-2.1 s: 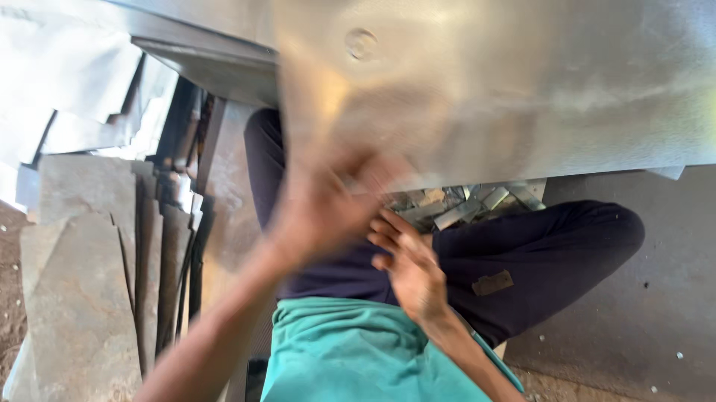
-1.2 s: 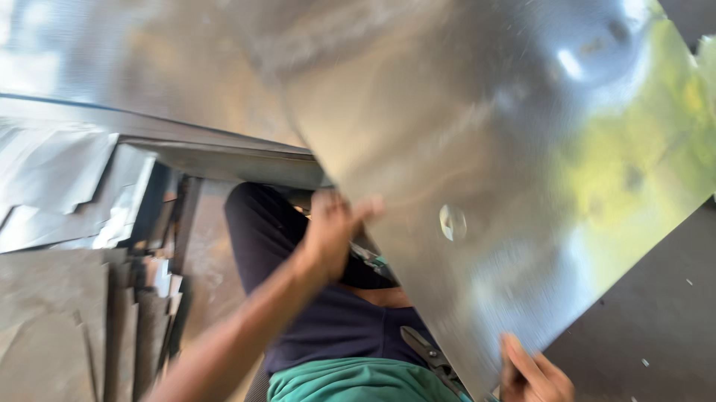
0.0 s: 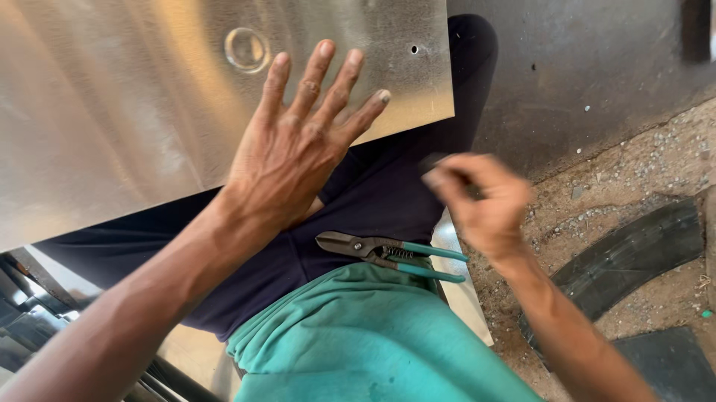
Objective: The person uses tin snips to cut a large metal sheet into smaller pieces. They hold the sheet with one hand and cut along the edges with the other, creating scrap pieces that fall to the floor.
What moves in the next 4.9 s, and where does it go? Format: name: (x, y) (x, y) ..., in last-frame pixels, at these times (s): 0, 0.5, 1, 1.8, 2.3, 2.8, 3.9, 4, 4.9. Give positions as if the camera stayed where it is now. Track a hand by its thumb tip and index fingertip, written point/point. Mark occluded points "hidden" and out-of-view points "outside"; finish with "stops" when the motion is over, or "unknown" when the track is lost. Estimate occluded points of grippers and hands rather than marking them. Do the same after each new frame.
large metal sheet: (213, 89) (261, 73) (243, 93) (241, 88) (216, 95) (160, 175) (112, 191) (102, 182) (227, 114)
teal-handled tin snips: (386, 252) (386, 252) (386, 252) (386, 252) (386, 252) (424, 256) (323, 221) (349, 203) (393, 203)
small notched metal template: (436, 165) (472, 154) (512, 141) (436, 134) (407, 150) stops
left hand: (316, 175)/(383, 94) (343, 147)/(394, 95) (332, 146)/(387, 99) (338, 159)/(397, 110) (415, 216)/(413, 175) (192, 240)/(184, 228) (173, 278)/(184, 269) (223, 241)/(232, 232) (342, 158)/(343, 146)
right hand: (437, 181)/(441, 172) (399, 146)/(406, 147) (495, 82)/(500, 75) (408, 149)/(419, 155) (439, 199)/(442, 179) (453, 271)/(440, 250) (395, 253)/(378, 248) (399, 246)/(378, 233) (386, 256)/(374, 239)

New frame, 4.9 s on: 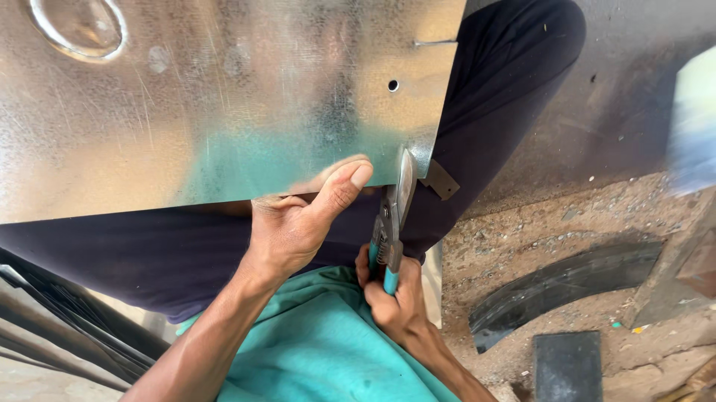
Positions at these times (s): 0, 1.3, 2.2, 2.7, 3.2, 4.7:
large metal sheet: (224, 100) (119, 59) outside outside outside outside
teal-handled tin snips: (393, 229) (449, 203) (423, 205) (432, 167) (362, 264) (191, 271)
left hand: (357, 180)/(358, 162) (353, 171)/(344, 133) (386, 89)/(388, 68) (404, 95)/(402, 70) (176, 200)/(186, 196) (84, 255)/(68, 232)
right hand: (372, 284)/(361, 261) (433, 251)/(429, 239) (369, 251)/(351, 203) (360, 230)/(346, 208) (399, 277)/(387, 268) (341, 246)/(343, 240)

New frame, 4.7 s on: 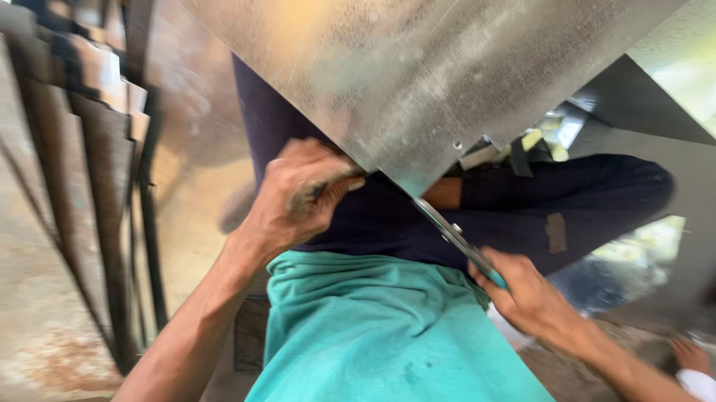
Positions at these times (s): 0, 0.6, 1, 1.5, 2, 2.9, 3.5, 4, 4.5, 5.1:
large metal sheet: (414, 61) (498, 71) (498, 65) (455, 70) (438, 88) (453, 72) (337, 60) (301, 94) (313, 86) (310, 83)
teal-handled tin snips: (459, 241) (514, 242) (528, 242) (496, 231) (508, 215) (537, 242) (489, 228) (431, 198) (464, 188) (464, 203)
thin metal scrap strip: (330, 179) (369, 180) (369, 180) (369, 180) (369, 180) (369, 180) (369, 180) (369, 180) (369, 180) hidden
left hand: (362, 194)/(361, 174) (563, 189)/(570, 184) (504, 166)/(504, 134) (463, 145)/(465, 145) (468, 162)/(464, 154) (525, 192)/(511, 161) (296, 138)/(306, 123) (313, 157)/(332, 154) (346, 150)/(361, 139) (445, 170)/(442, 149)
right hand: (482, 278)/(478, 275) (484, 298)/(473, 271) (498, 294)/(488, 281) (505, 299)/(483, 269) (521, 274)/(510, 262) (520, 290)/(513, 279) (479, 275)/(464, 267) (460, 265)/(435, 233) (505, 254)/(486, 237) (438, 256)/(434, 250)

